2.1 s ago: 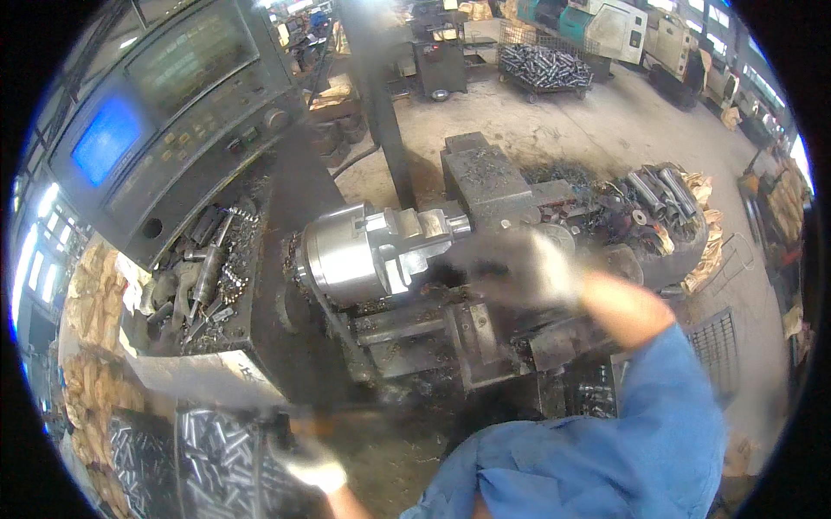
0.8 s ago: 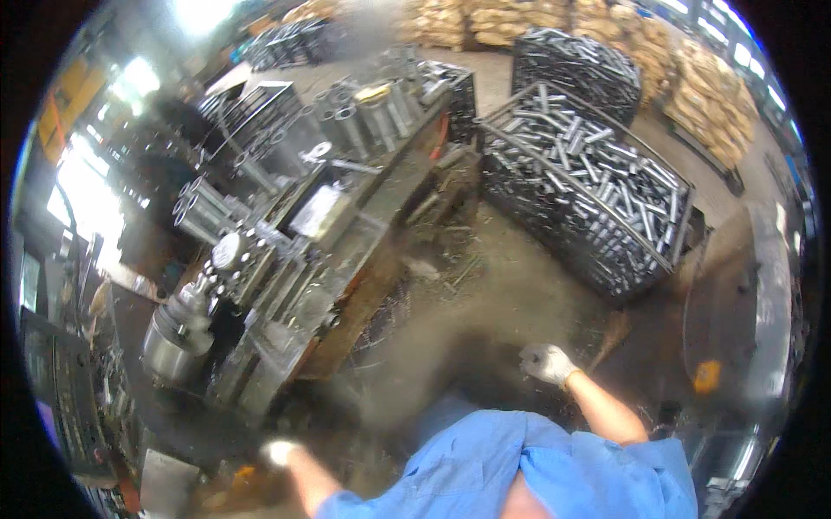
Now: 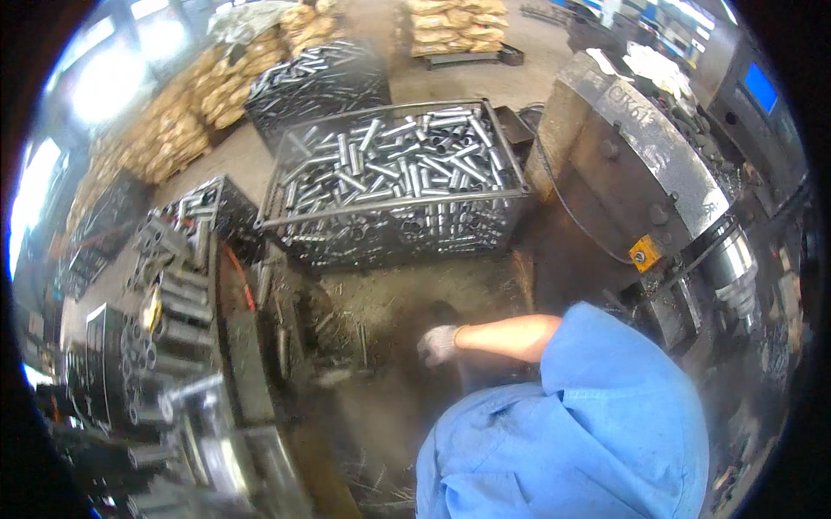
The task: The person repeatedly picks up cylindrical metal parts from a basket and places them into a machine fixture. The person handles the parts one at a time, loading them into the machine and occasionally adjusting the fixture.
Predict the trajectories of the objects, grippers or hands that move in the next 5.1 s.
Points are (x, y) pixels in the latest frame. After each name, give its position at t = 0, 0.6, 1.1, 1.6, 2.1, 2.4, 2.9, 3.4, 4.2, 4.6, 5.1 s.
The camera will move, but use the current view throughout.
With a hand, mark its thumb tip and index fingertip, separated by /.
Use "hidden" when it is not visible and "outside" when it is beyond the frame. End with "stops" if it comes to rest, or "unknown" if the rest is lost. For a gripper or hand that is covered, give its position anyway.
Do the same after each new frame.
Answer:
flared steel tube: hidden hidden (447, 176) (396, 217) (422, 470) (458, 506) outside outside outside stops
flared steel tube: hidden hidden hidden hidden (415, 166) (266, 244) (141, 477) (158, 493) stops
left hand: (389, 468)/(392, 468) (411, 265)/(407, 259) (430, 189)/(428, 178) (405, 237)/(388, 237) (431, 471)/(431, 471) (465, 487)/(460, 499) outside outside outside outside outside
right hand: (430, 364)/(425, 357) (471, 186)/(482, 179) (454, 189)/(461, 195) (460, 210)/(469, 203) (414, 164)/(411, 168) (293, 223)/(271, 224) (120, 466)/(107, 450) (150, 497)/(133, 480) outside outside unknown

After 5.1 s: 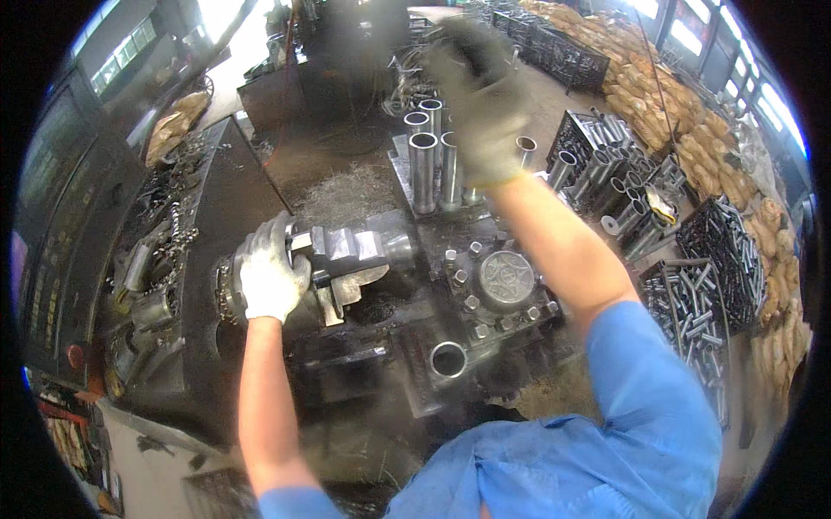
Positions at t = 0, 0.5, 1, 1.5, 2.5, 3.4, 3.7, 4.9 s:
flared steel tube: (444, 358) (444, 358) (444, 358) (444, 358) (444, 358) (361, 425) (412, 410) (369, 257)
flared steel tube: (392, 245) (403, 242) (383, 268) (410, 365) (562, 373) (527, 389) stops
split steel clamping sleeve: hidden hidden hidden (422, 338) (425, 407) (412, 401) (414, 403) hidden
three-jaw lathe chuck: (301, 276) (305, 265) (291, 301) (293, 290) stops
left hand: (298, 260)/(281, 217) (301, 255)/(274, 216) (291, 295)/(276, 254) (362, 373)/(306, 324) (420, 426)/(382, 395) (312, 404)/(351, 388) (355, 383)/(395, 362) (262, 471)/(269, 462)
right hand: (450, 61)/(452, 39) (440, 254)/(425, 239) (410, 289)/(399, 262) (458, 368)/(460, 318) (534, 378)/(538, 358) (419, 419)/(418, 404) (403, 442)/(395, 387) (395, 268)/(385, 246)

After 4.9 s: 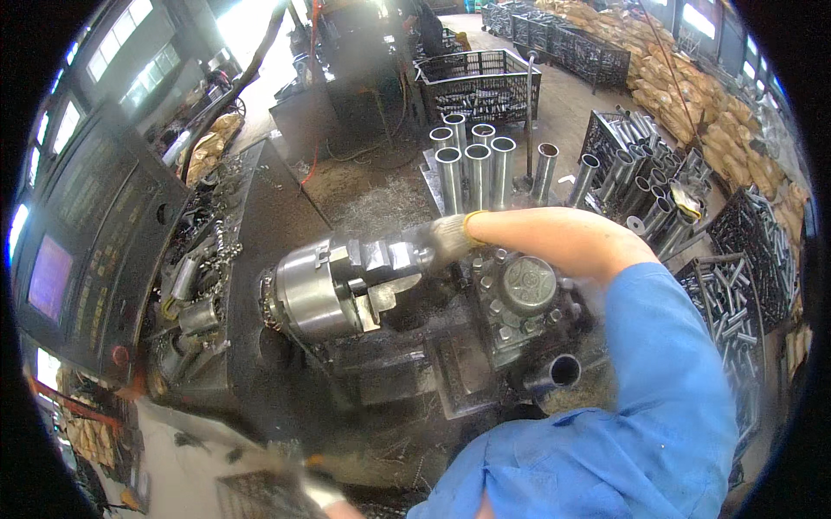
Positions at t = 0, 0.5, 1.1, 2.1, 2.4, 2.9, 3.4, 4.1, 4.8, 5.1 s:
flared steel tube: (553, 376) (553, 376) (553, 376) outside hidden hidden hidden hidden hidden hidden
left hand: (299, 466)/(306, 458) (179, 356)/(153, 341) (384, 443)/(378, 437) outside outside outside unknown
right hand: (429, 265)/(419, 245) (607, 283)/(604, 262) (586, 364)/(585, 335) outside unknown

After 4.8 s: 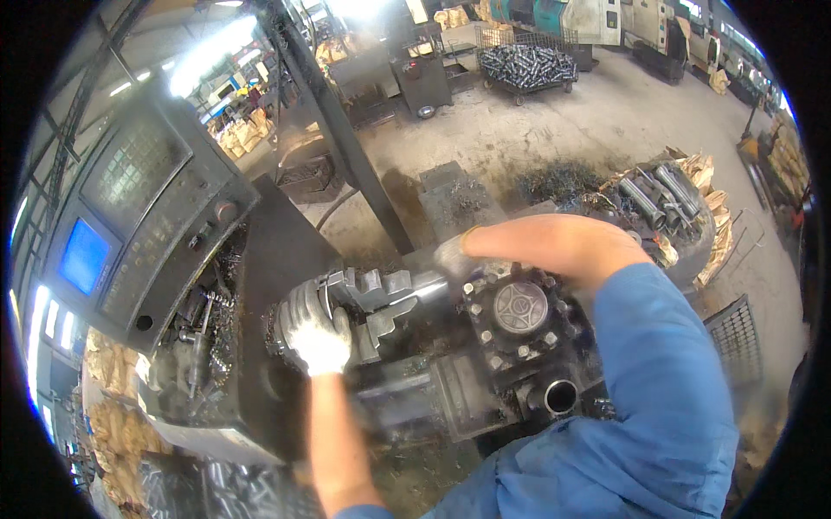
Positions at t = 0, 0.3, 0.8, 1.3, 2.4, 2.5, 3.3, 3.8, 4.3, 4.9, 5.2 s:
flared steel tube: (553, 397) (553, 397) (553, 397) (553, 397) (414, 446) (430, 431) (427, 287) (422, 285) (424, 294) stops
flared steel tube: (426, 284) (461, 214) (424, 435) (544, 433) hidden hidden hidden hidden hidden hidden hidden
split steel clamping sleeve: hidden (478, 219) (447, 422) (477, 397) (439, 412) (428, 414) hidden hidden hidden hidden hidden
left hand: (336, 310)/(313, 282) (334, 312)/(314, 285) (439, 426)/(431, 400) (426, 419)/(443, 409) (378, 417)/(411, 401) (380, 409)/(408, 388) (380, 485)/(373, 475) (340, 482)/(331, 476) (339, 481)/(334, 474) (241, 320)/(203, 298) (236, 262)/(197, 237)
right hand: (444, 297)/(434, 278) (482, 252)/(475, 199) (455, 459)/(456, 400) (573, 460)/(571, 435) (440, 425)/(451, 401) (432, 437)/(437, 399) (462, 306)/(443, 280) (450, 308)/(433, 288) (435, 297)/(411, 270) (461, 463)/(447, 450) (489, 457)/(479, 446)

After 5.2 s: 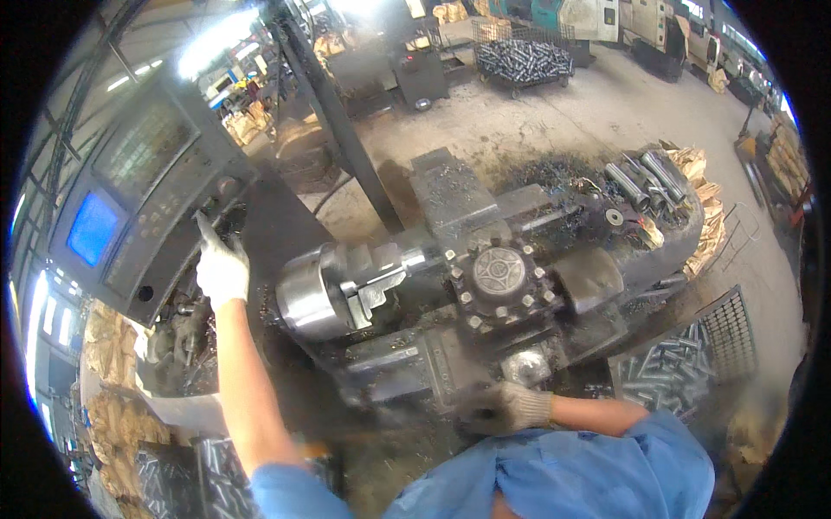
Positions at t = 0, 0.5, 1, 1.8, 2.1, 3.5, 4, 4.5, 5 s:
left hand: (233, 235)/(197, 212) outside outside outside outside unknown
right hand: (470, 426)/(460, 415) (435, 491)/(424, 486) outside unknown

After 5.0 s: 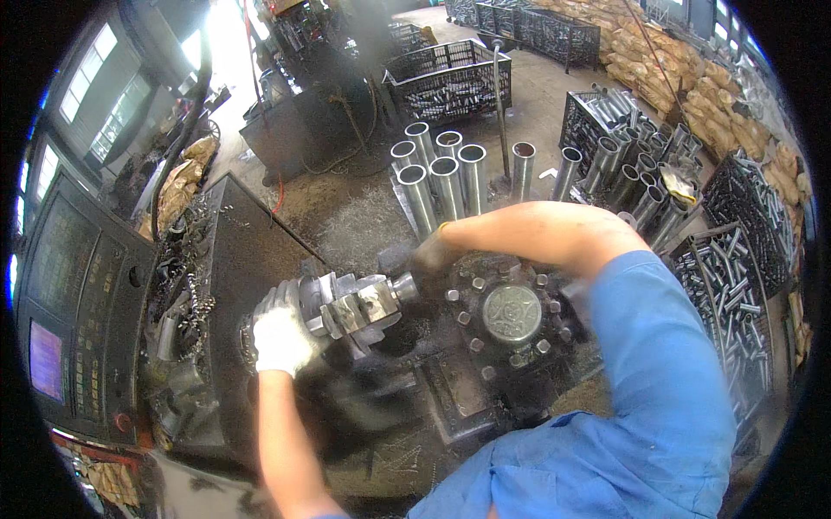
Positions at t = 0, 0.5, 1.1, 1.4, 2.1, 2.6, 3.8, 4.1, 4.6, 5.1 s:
flared steel tube: (393, 289) (393, 289) (393, 289) (393, 289) (393, 289) (393, 291) (406, 428) (450, 430) (538, 388) (537, 372)
flared steel tube: (474, 179) (474, 179) (474, 179) (474, 184) (327, 334) (452, 395) (461, 399) (461, 399) (461, 399) (393, 445)
split steel clamping sleeve: hidden hidden hidden hidden hidden hidden (431, 421) (467, 434) (452, 416) (391, 437)
left hand: (322, 327)/(296, 278) (327, 315)/(295, 268) (311, 324)/(282, 293) (314, 316)/(283, 281) (346, 327)/(325, 314) (473, 392)/(457, 381) (434, 444)/(410, 412) (447, 431)/(452, 418) (466, 421)/(425, 397) (340, 421)/(361, 389)
right hand: (426, 295)/(408, 285) (375, 235)/(365, 223) (410, 300)/(404, 282) (464, 173)/(469, 159) (442, 281)/(426, 274) (415, 302)/(406, 279) (461, 431)/(452, 401) (491, 454)/(488, 433) (518, 409)/(516, 395) (466, 427)/(462, 418)

